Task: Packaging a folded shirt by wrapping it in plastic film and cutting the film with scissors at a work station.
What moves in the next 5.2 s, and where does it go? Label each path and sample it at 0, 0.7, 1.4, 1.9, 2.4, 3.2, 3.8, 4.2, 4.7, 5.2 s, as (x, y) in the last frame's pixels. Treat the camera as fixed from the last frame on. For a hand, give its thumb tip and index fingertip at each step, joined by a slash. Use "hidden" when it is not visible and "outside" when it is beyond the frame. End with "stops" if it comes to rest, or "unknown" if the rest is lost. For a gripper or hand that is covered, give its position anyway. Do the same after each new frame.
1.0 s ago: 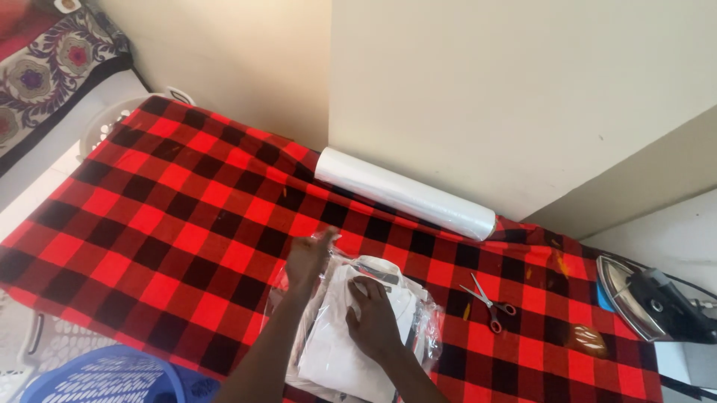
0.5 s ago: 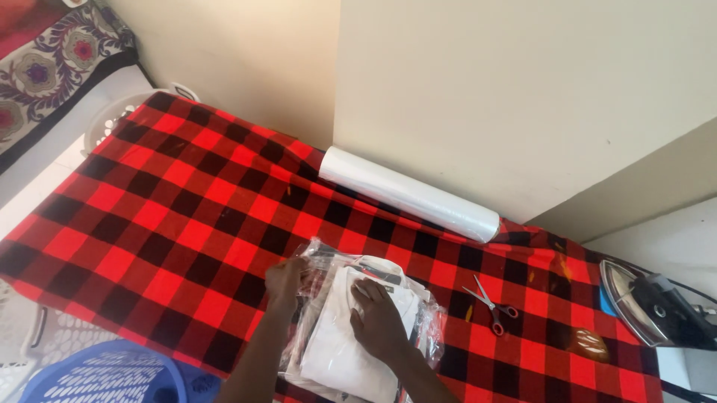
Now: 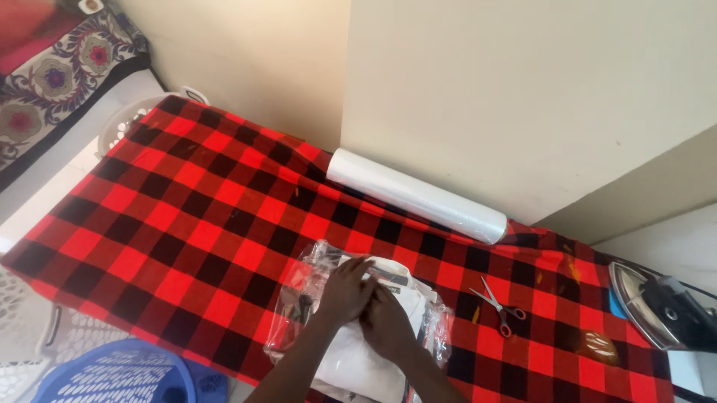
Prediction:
left hand: (373, 277)/(374, 261) (438, 323)/(446, 295) (428, 315)/(441, 296) (421, 331)/(431, 327) (424, 371)/(434, 337) (338, 279)/(325, 252) (298, 279)/(287, 285) (315, 294)/(312, 295) (335, 297)/(336, 297) (335, 325)/(326, 335)
right hand: (361, 315)/(354, 304) (443, 313)/(447, 312) (433, 325)/(429, 303) (420, 393)/(426, 382) (396, 384)/(407, 374) (364, 295)/(400, 272) (328, 305)/(340, 290) (340, 267)/(330, 231) (350, 282)/(343, 275) (342, 304)/(334, 289)

